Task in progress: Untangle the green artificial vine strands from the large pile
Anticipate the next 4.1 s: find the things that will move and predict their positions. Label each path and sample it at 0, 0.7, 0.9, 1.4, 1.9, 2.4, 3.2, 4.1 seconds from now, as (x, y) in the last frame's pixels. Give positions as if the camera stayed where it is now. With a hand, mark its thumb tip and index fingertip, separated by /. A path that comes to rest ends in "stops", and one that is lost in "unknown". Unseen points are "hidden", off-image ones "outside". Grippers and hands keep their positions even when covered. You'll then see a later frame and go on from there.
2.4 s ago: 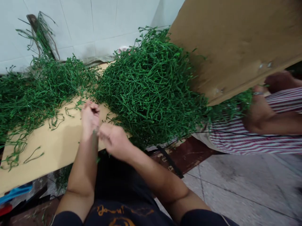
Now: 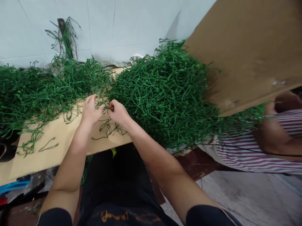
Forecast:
left hand: (104, 107)/(100, 98) (106, 113)/(107, 104) (108, 114)/(104, 100) (110, 109)/(110, 112) (107, 115)/(107, 124) (107, 121)/(105, 133) (117, 103)/(113, 105) (104, 111)/(105, 125)
right hand: (108, 110)/(109, 109) (109, 109)/(111, 111) (108, 106)/(110, 108) (110, 105)/(108, 107) (106, 101)/(105, 106) (109, 91)/(108, 95) (110, 94)/(112, 98) (100, 95)/(103, 99)

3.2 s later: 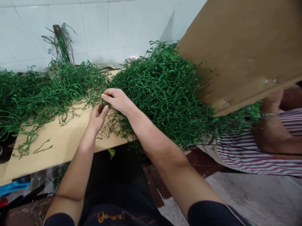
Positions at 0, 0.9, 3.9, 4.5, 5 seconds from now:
small bunch of green vine strands: hidden hidden (103, 112) (105, 104) (108, 107)
left hand: (109, 105)/(106, 106) (97, 112)/(99, 126) (99, 113)/(96, 108) (100, 103)/(95, 91) (101, 114)/(103, 93)
right hand: (101, 96)/(104, 100) (94, 97)/(97, 101) (104, 100)/(107, 103) (105, 101)/(109, 103) (110, 106)/(113, 109)

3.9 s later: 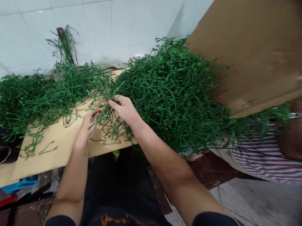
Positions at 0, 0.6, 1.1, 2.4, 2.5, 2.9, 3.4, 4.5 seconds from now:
small bunch of green vine strands: (106, 114) (108, 106) (111, 109) (145, 115) (155, 110) (144, 112) (134, 100) hidden
left hand: (102, 115)/(99, 110) (102, 105)/(98, 93) (104, 116)/(106, 96) (89, 99)/(88, 105) (86, 98)/(84, 105) (108, 101)/(107, 101) (126, 108)/(127, 109) (117, 118)/(116, 127)
right hand: (107, 102)/(110, 105) (108, 103)/(113, 105) (114, 108)/(116, 111) (136, 108)/(144, 121) (148, 102)/(151, 115) (136, 98)/(129, 106) (128, 98)/(127, 103) unknown

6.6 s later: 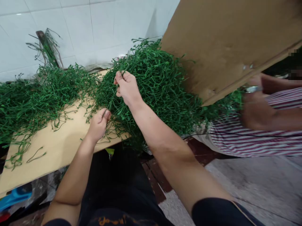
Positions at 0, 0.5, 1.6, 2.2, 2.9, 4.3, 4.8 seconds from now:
small bunch of green vine strands: (119, 78) (124, 64) (134, 54) (98, 75) (61, 123) (31, 83) hidden
left hand: (110, 108)/(107, 119) (101, 116)/(99, 112) (108, 118)/(107, 126) (107, 112)/(109, 115) unknown
right hand: (114, 68)/(114, 81) (123, 56)/(118, 72) (129, 42)/(125, 61) (87, 80)/(92, 88) (60, 126)/(62, 127) (32, 80)/(37, 82) (35, 107)/(28, 98)

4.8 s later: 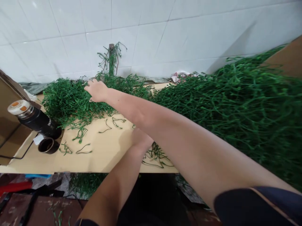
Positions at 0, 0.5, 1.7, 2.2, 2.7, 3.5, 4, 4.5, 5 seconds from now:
tangled clump of green vine strands: (90, 95) (87, 60) (136, 117) (114, 110) (123, 109) (122, 111) (147, 112) (141, 109) (139, 114)
right hand: (91, 102)/(88, 93) (96, 64)/(97, 62) (151, 125)/(151, 130) (153, 153)/(152, 161) (242, 106)/(282, 81) (190, 123)/(181, 131) (169, 116)/(164, 124) (231, 98)/(256, 86) (148, 122)/(145, 127)

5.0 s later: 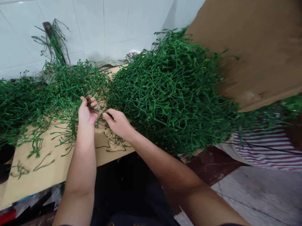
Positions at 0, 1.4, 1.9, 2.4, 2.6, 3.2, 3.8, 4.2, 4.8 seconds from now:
tangled clump of green vine strands: (93, 108) (98, 110) (77, 109) (98, 108) (95, 112) (77, 106) (98, 108) (95, 106) (79, 110)
left hand: (82, 93)/(91, 97) (88, 90)/(102, 98) (68, 99)/(81, 97) (92, 91)/(108, 93) (87, 92)/(102, 93) (70, 99)/(78, 96) (107, 103)/(104, 104) (106, 100)/(104, 105) (90, 98)/(90, 100)
right hand: (102, 115)/(103, 120) (102, 109)/(102, 113) (113, 123)/(117, 132) (102, 112)/(101, 111) (101, 114)/(99, 119) (114, 128)/(119, 136) (112, 109)/(115, 115) (107, 101)/(111, 103) (146, 71)/(145, 80)

